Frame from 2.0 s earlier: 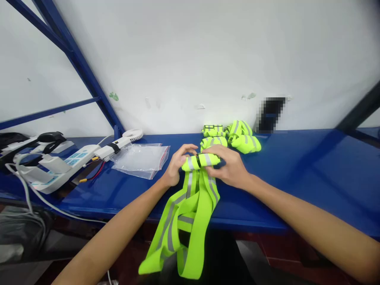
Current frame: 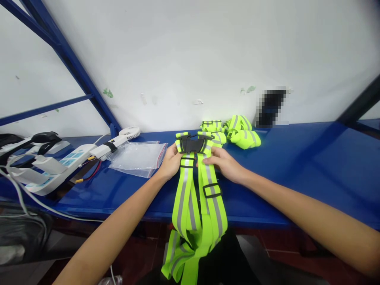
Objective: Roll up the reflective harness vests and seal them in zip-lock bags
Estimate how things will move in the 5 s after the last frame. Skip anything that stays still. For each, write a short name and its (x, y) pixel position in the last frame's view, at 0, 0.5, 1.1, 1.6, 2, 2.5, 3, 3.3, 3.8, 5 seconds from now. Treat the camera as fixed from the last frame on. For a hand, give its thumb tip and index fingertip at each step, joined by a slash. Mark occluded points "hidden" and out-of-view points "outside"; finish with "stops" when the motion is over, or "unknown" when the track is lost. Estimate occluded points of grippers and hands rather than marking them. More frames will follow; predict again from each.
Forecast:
left hand: (191, 147)/(193, 146) (197, 153)/(197, 146) (201, 158)/(199, 148) (201, 158)/(200, 149) (201, 159)/(200, 150) (199, 156)/(198, 147) (191, 154)/(193, 144) (197, 155)/(193, 141) (198, 152)/(194, 142) (196, 154)/(188, 136)
right hand: (201, 159)/(198, 155) (199, 157)/(196, 153) (201, 157)/(201, 160) (203, 159)/(202, 162) (201, 159)/(198, 159) (200, 156)/(207, 167) unknown

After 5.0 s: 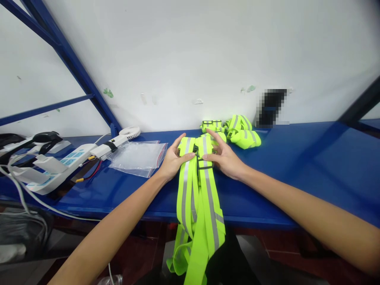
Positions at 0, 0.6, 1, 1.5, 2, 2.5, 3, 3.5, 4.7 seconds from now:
left hand: (196, 154)/(188, 136) (196, 152)/(191, 142) (194, 151)/(188, 139) (199, 158)/(191, 139) (200, 159)/(193, 139) (188, 142)/(195, 142) (190, 145)/(194, 143) (193, 156)/(188, 134) (199, 160)/(192, 145)
right hand: (202, 157)/(203, 132) (200, 156)/(200, 139) (199, 155)/(198, 142) (199, 156)/(199, 145) (200, 157)/(200, 141) (201, 154)/(201, 146) (204, 154)/(198, 145) (203, 154)/(203, 137) (200, 161)/(200, 134)

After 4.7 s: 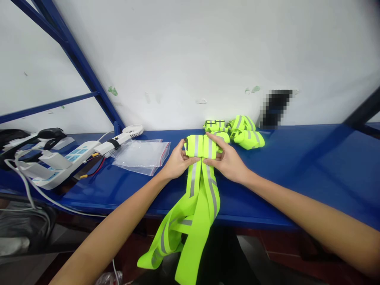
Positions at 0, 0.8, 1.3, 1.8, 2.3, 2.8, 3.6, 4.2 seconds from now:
neon yellow reflective harness vest: (200, 188) (201, 188) (199, 185) (198, 181) (195, 183) (195, 184) (194, 176) (192, 171)
left hand: (202, 159)/(195, 144) (204, 160)/(198, 137) (203, 158)/(189, 134) (208, 160)/(200, 144) (206, 160)/(194, 135) (190, 141)/(199, 141) (191, 145)/(191, 137) (197, 152)/(190, 133)
right hand: (204, 160)/(204, 133) (202, 160)/(200, 141) (205, 156)/(201, 140) (207, 153)/(210, 128) (209, 157)/(207, 140) (209, 156)/(201, 146) (202, 158)/(205, 143) (202, 159)/(205, 137)

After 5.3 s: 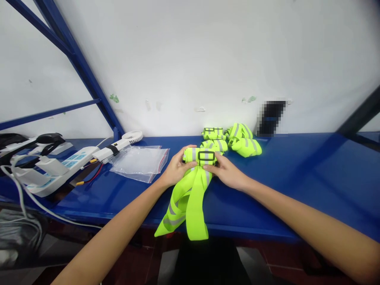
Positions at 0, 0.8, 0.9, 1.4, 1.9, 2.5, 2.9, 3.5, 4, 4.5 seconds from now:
neon yellow reflective harness vest: (196, 176) (195, 176) (194, 176) (198, 171) (203, 174) (203, 173) (201, 173) (201, 173) (198, 172) (195, 169)
left hand: (198, 163)/(196, 149) (193, 154)/(196, 154) (194, 155)/(196, 154) (194, 156)/(195, 149) (198, 161)/(199, 151) (201, 164)/(198, 149) (198, 160)/(196, 149) (198, 160)/(196, 151) (196, 159)/(195, 151) (193, 159)/(192, 149)
right hand: (203, 166)/(199, 156) (203, 167)/(200, 154) (203, 167)/(200, 154) (200, 164)/(205, 148) stops

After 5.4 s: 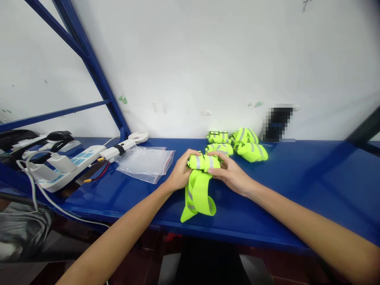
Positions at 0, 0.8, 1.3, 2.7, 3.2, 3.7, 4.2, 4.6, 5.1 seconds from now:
neon yellow reflective harness vest: (201, 173) (204, 168) (204, 167) (209, 166) (212, 164) (213, 163) (211, 163) (214, 165) (216, 166)
left hand: (199, 167)/(200, 157) (201, 161)/(200, 148) (204, 164)/(200, 146) (207, 169)/(200, 144) (213, 177)/(216, 178) (214, 177)/(216, 175) (214, 176)/(216, 170) (202, 173)/(212, 160) (209, 184)/(204, 148)
right hand: (208, 169)/(208, 155) (209, 173)/(210, 154) (210, 169)/(210, 152) (210, 164)/(208, 155) (216, 154)/(211, 150) (214, 154)/(213, 149) (208, 164)/(214, 151) (212, 167)/(216, 157) (213, 163)/(223, 155)

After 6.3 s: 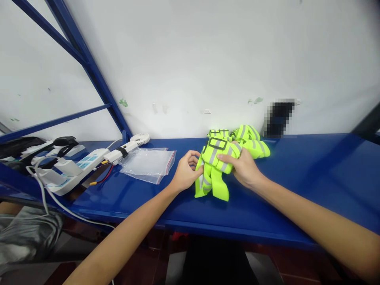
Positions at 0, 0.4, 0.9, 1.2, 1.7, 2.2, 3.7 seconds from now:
neon yellow reflective harness vest: (218, 160) (220, 158) (219, 160) (222, 157) (219, 169) (214, 166) (213, 169)
left hand: (207, 168)/(201, 158) (208, 166)/(199, 152) (211, 171)/(207, 153) (203, 169)/(205, 149) (211, 182)/(215, 180) (215, 176)/(207, 155) (215, 179)/(209, 162)
right hand: (217, 156)/(222, 147) (220, 153)/(223, 141) (218, 155)/(222, 144) (221, 148)/(222, 138) (214, 162)/(213, 152) (213, 163)/(215, 153) (218, 153)/(214, 158)

